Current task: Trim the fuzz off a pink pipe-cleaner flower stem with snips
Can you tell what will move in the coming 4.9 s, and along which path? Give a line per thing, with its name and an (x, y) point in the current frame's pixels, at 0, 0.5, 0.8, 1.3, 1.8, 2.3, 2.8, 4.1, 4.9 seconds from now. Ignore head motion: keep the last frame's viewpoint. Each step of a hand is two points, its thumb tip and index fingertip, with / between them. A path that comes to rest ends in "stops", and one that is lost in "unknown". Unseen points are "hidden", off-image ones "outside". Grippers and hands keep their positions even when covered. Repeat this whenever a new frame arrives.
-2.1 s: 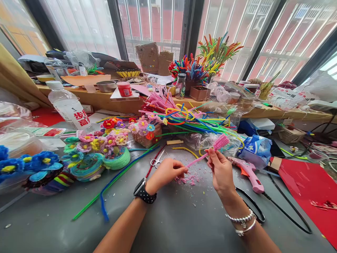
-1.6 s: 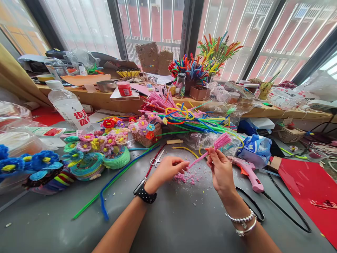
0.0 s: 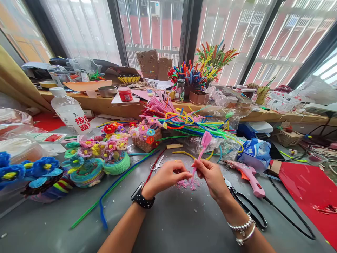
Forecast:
pink pipe-cleaner flower: (203, 150) (183, 164) (187, 173) (188, 174) (188, 170) (179, 160) (191, 170) (189, 177) (195, 167)
left hand: (193, 174)/(189, 180) (190, 164)/(187, 169) (193, 173)/(193, 175) (194, 173)/(194, 179) (191, 168)/(193, 171) (182, 156)/(183, 158) (192, 170)/(192, 165) (189, 170)/(187, 171) (188, 166)/(186, 171)
right hand: (194, 161)/(191, 169) (188, 167)/(186, 180) (190, 166)/(192, 172) (192, 163)/(190, 166) (196, 160)/(196, 165) (191, 165)/(192, 171) (188, 169)/(188, 174) (186, 178)/(190, 186) (195, 163)/(198, 171)

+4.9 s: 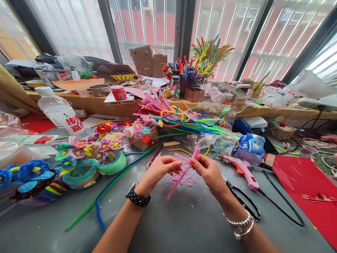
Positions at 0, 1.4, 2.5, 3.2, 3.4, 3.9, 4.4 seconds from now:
pink pipe-cleaner flower: (190, 164) (188, 178) (183, 164) (182, 168) (181, 167) (185, 162) (188, 160)
left hand: (184, 163)/(182, 169) (192, 178)/(190, 177) (184, 160)/(184, 162) (186, 162)/(181, 163) (184, 159)/(177, 163) (183, 159)/(180, 160) (190, 166)/(188, 165)
right hand: (190, 160)/(194, 167) (189, 162)/(189, 167) (187, 164)/(187, 168) (182, 168)/(185, 174) (181, 168)/(183, 174) (186, 161)/(187, 166) (188, 160)/(187, 164)

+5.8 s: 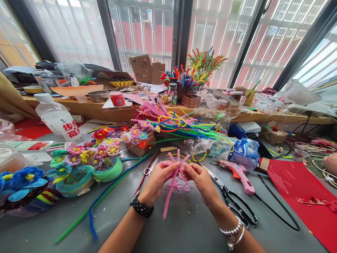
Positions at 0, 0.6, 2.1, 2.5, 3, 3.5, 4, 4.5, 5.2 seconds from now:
pink pipe-cleaner flower: (179, 166) (180, 167) (180, 168) (175, 164) (176, 163) (181, 166) (179, 166) (183, 166) (188, 168)
left hand: (181, 165)/(181, 171) (183, 167)/(181, 169) (180, 166)/(181, 166) (176, 162)/(174, 163) (177, 162)/(176, 163) (183, 167)/(183, 164) (180, 166)/(181, 169) (183, 169)/(184, 170) (184, 172)/(183, 176)
right hand: (183, 167)/(181, 174) (187, 165)/(187, 167) (188, 165)/(187, 162) (184, 173)/(189, 158) (194, 162)/(191, 169) (186, 166)/(186, 172) (186, 169)/(184, 175) (185, 167)/(184, 172) (189, 168)/(189, 171)

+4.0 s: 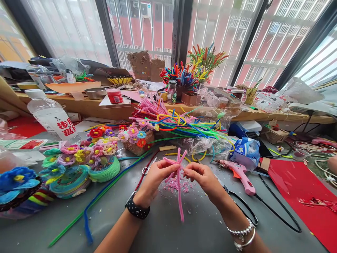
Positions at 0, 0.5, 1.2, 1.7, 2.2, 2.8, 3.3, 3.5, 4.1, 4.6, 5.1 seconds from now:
pink pipe-cleaner flower: (179, 166) (183, 166) (188, 167) (188, 164) (193, 160) (178, 165) (177, 171) (177, 173) (178, 170) (181, 171) (181, 167)
left hand: (180, 165)/(180, 168) (182, 169)/(183, 169) (183, 172)/(183, 176) (184, 172)/(182, 176) (178, 162)/(180, 168) (176, 162)/(177, 164) (180, 170)/(180, 172) (180, 171)/(178, 175) (181, 170)/(177, 170) (180, 170)/(182, 164) (179, 167)/(178, 161)
right hand: (185, 169)/(184, 175) (185, 167)/(183, 172) (188, 168)/(188, 170) (190, 163)/(188, 164) (193, 160)/(191, 162) (185, 170)/(186, 167) (182, 174)/(181, 175) (183, 174)/(183, 180) (187, 174)/(186, 168) (189, 168)/(191, 164) (189, 165)/(188, 162)

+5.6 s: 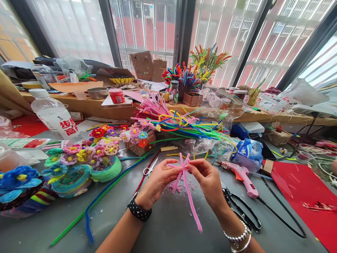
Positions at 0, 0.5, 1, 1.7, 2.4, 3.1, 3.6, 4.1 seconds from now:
right hand: (189, 166)/(189, 165) (190, 172)/(184, 169) (187, 174)/(179, 170) (189, 172)/(184, 169) (188, 174)/(183, 170) (187, 169)/(187, 173) (193, 168)/(190, 170) (191, 174)/(186, 171)

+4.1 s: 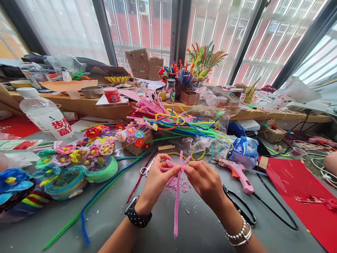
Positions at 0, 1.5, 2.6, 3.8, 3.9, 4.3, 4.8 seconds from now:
left hand: (181, 165)/(171, 160) (181, 166)/(171, 163) (177, 165)/(167, 161) (185, 172)/(184, 177) (184, 170)/(183, 175) (176, 163)/(178, 164) (180, 166)/(183, 170)
right hand: (188, 173)/(182, 170) (186, 166)/(184, 172) (182, 167)/(179, 168) (188, 164)/(188, 166) (189, 163)/(188, 165) (186, 171)/(185, 165) (186, 166)/(188, 165)

